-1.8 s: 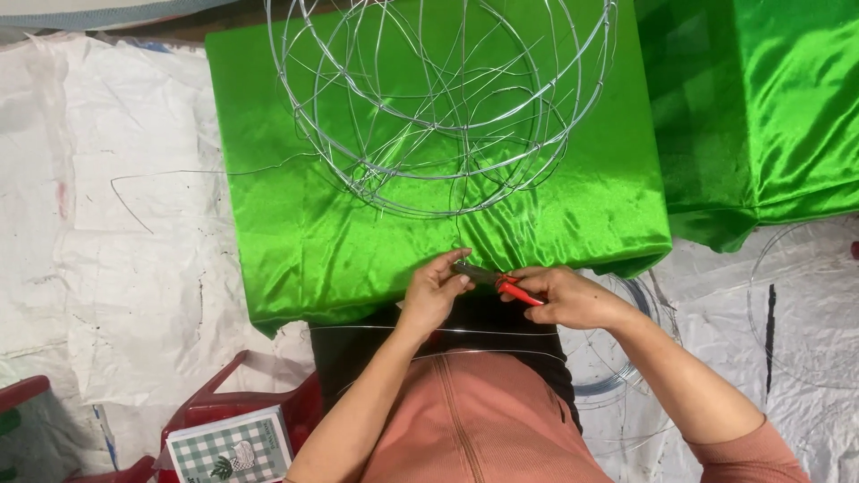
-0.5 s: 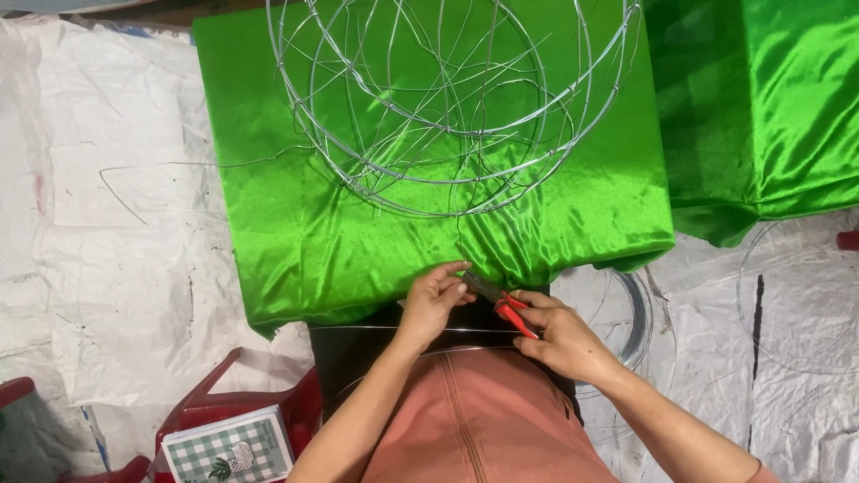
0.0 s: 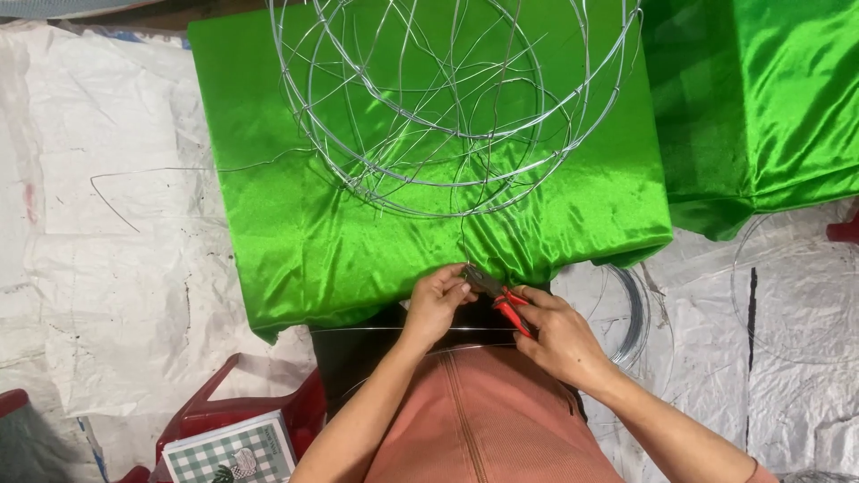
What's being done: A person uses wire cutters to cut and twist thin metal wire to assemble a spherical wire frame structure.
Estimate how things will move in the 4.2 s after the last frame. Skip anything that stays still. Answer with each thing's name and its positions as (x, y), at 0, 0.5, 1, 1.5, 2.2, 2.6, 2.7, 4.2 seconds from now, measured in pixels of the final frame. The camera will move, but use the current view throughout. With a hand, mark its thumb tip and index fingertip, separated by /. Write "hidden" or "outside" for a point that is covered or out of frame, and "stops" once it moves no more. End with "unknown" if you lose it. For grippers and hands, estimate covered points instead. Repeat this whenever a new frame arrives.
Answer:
red and black pliers: (499, 297) (500, 304) (509, 306) (503, 313) (494, 311) (495, 308) (495, 308) (522, 237)
spherical wire frame: (450, 89) (453, 91) (442, 87) (435, 83) (431, 86) stops
left hand: (468, 287)/(470, 264) (468, 288)/(478, 272) (453, 274)/(462, 254) (472, 239)/(483, 243) (470, 237)/(483, 239) (470, 237)/(482, 241) (469, 237)/(482, 242) (460, 274)/(466, 267)
right hand: (514, 336)/(509, 312) (517, 345)/(503, 329) (520, 352)/(505, 332) (518, 352)/(496, 334) (515, 354)/(493, 338) (512, 354)/(495, 338) (515, 353)/(499, 339) (523, 271)/(534, 255)

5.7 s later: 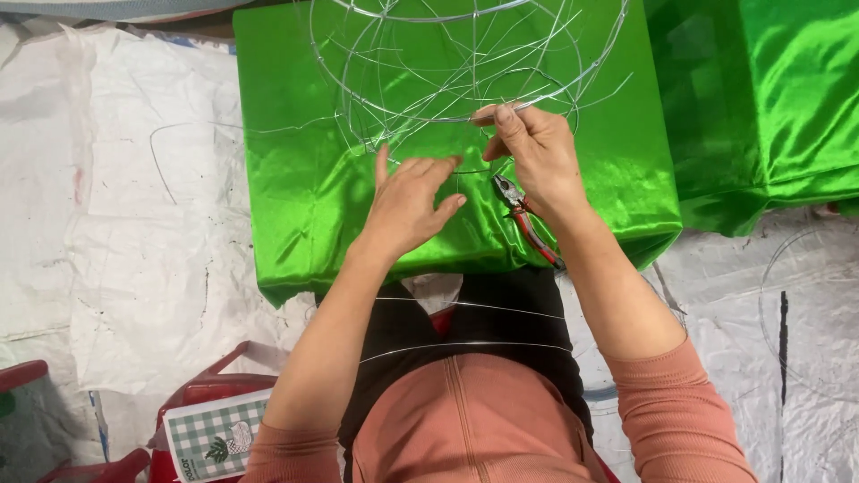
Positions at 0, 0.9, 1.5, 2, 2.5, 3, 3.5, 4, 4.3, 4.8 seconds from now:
spherical wire frame: (459, 67) (471, 56) (466, 59) (470, 56) (477, 58) (486, 57) (480, 54) (486, 53) (477, 60) (481, 70)
left hand: (460, 200)/(455, 165) (475, 169)/(461, 169) (484, 175)/(467, 183) (488, 167)/(467, 179) (484, 157)/(470, 172) (495, 151)/(480, 174) (486, 147)/(468, 172) (497, 147)/(474, 170) (492, 159)/(469, 179) (496, 190)/(477, 200)
right hand: (502, 105)/(482, 114) (497, 95)/(483, 100) (487, 74)/(476, 87) (474, 182)/(507, 147) (470, 162)/(502, 155) (500, 146)/(516, 173) (483, 152)/(509, 167) (500, 144)/(514, 174) (499, 175)/(517, 151) (527, 208)/(533, 198)

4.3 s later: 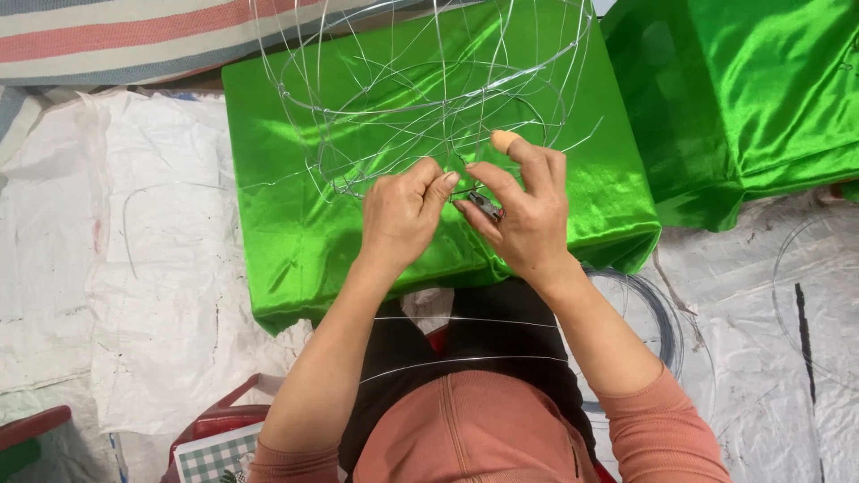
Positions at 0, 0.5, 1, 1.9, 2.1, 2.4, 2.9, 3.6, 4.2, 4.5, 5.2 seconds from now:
spherical wire frame: (429, 89) (437, 97) (439, 91) (451, 103) (461, 106) (459, 113) (458, 112) (446, 102) (440, 99) (440, 99) (438, 109)
left hand: (454, 176)/(437, 197) (465, 205)/(450, 216) (466, 193)/(459, 207) (449, 237)/(443, 224) (457, 253)/(450, 229) (460, 247)/(449, 232) (465, 256)/(452, 228) (444, 231)/(442, 218) (423, 221)/(425, 213) (409, 200)/(427, 193) (425, 212)/(432, 198)
right hand: (459, 190)/(472, 166) (495, 219)/(499, 209) (492, 198)/(494, 200) (423, 245)/(433, 194) (464, 257)/(453, 233) (486, 255)/(481, 243) (490, 238)/(489, 225) (528, 223)/(523, 208) (456, 204)/(437, 199) (410, 201)/(403, 161) (401, 226)/(393, 172)

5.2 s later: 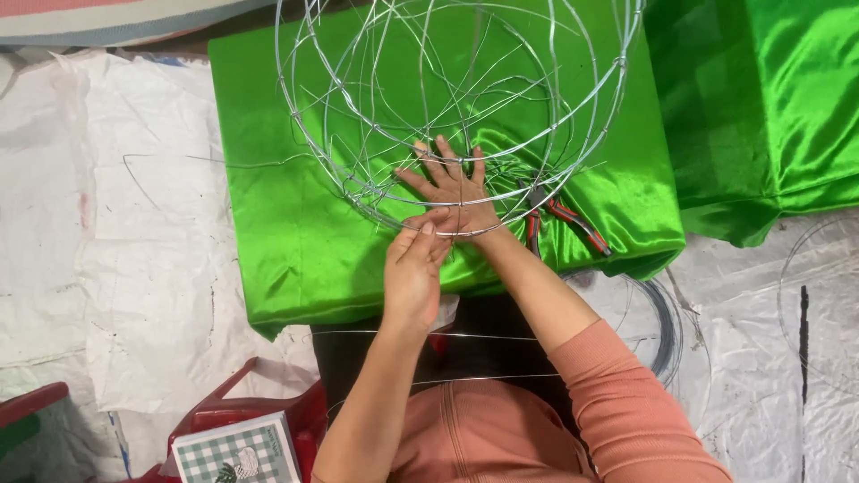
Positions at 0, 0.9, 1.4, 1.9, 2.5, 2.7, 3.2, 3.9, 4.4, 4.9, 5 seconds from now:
spherical wire frame: (450, 105) (454, 93) (456, 95) (454, 92) (453, 90) (451, 90) (464, 88) (474, 86) (475, 97) stops
left hand: (432, 222)/(440, 207) (473, 278)/(474, 253) (433, 228)/(435, 215) (436, 223)/(439, 223) (441, 216)/(441, 212) (433, 211)/(436, 206) (443, 210)/(449, 205) (467, 232)/(456, 208) (463, 222)/(456, 190) (468, 222)/(468, 215) (468, 222)/(472, 216)
right hand: (405, 228)/(397, 169) (449, 183)/(439, 177) (485, 235)/(474, 225) (482, 240)/(478, 230) (462, 220)/(452, 203) (460, 217)/(451, 207) (465, 246)/(461, 230) (470, 229)/(470, 216) (471, 231)/(489, 226) (482, 221)/(486, 222) (484, 222)/(488, 222)

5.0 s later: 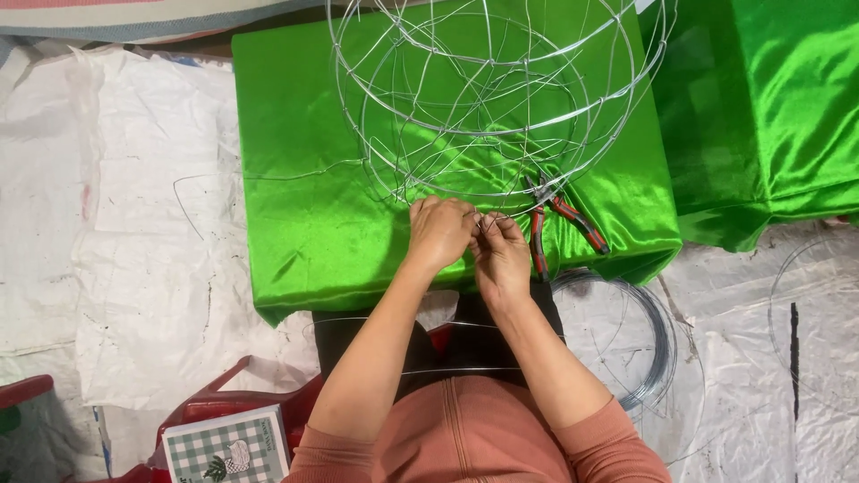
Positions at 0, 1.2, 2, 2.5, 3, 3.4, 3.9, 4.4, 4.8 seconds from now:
spherical wire frame: (489, 94) (484, 95) (465, 116) (463, 119) (459, 122) (463, 127) (466, 134) (463, 134) (461, 125)
left hand: (472, 219)/(476, 214) (473, 217)/(485, 205) (469, 232)/(487, 222) (490, 218)/(478, 242) (484, 242)/(471, 238) (487, 243)/(469, 240) (471, 228)/(474, 225) (462, 225)/(466, 231) (468, 228)/(469, 233)
right hand: (488, 218)/(492, 219) (487, 212)/(493, 219) (490, 221)/(493, 227) (496, 219)/(501, 224) (499, 219)/(502, 225) (499, 222)/(503, 228) (494, 224)/(500, 233) (490, 239)/(486, 228) (545, 253)/(551, 240)

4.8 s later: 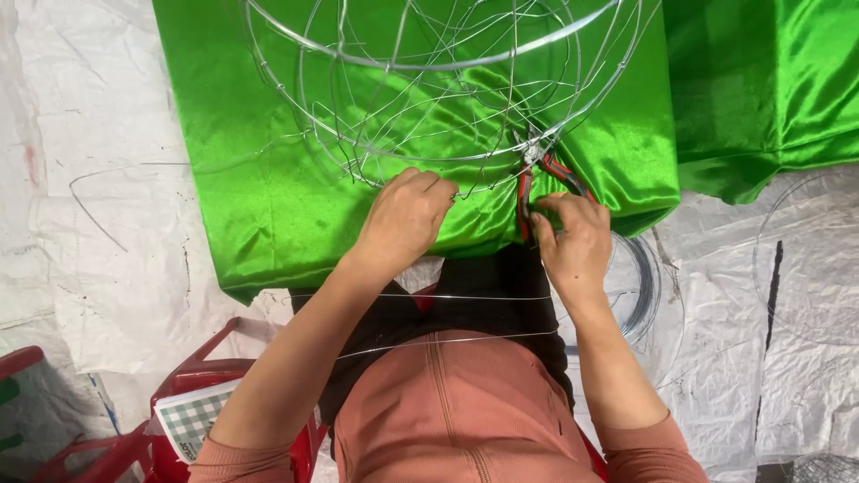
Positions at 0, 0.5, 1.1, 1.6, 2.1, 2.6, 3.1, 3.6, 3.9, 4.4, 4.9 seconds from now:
red and black pliers: (541, 172) (540, 172) (553, 157) (667, 201) (597, 146) (555, 99) (547, 90) (554, 93) (552, 111) (544, 112) (545, 128)
spherical wire frame: (436, 72) (438, 36) (436, 1) outside outside outside outside outside outside outside outside
left hand: (448, 196)/(450, 199) (471, 174)/(472, 162) (476, 139)/(453, 127) (459, 116)/(455, 98) (462, 95)/(439, 95) (468, 113)/(434, 94) (459, 115)/(440, 91) (463, 111)/(449, 108) (458, 117)/(451, 119) (454, 138)/(464, 98) (448, 126)/(478, 106)
right hand: (533, 215)/(540, 202) (519, 219)/(537, 208) (554, 191)/(576, 188) (643, 289)/(623, 198) (641, 140)/(620, 142) (629, 85)/(608, 77) (609, 57)/(607, 70) (619, 64)/(622, 100) (598, 98)/(601, 109) (582, 86)/(583, 67) (590, 107)/(601, 122)

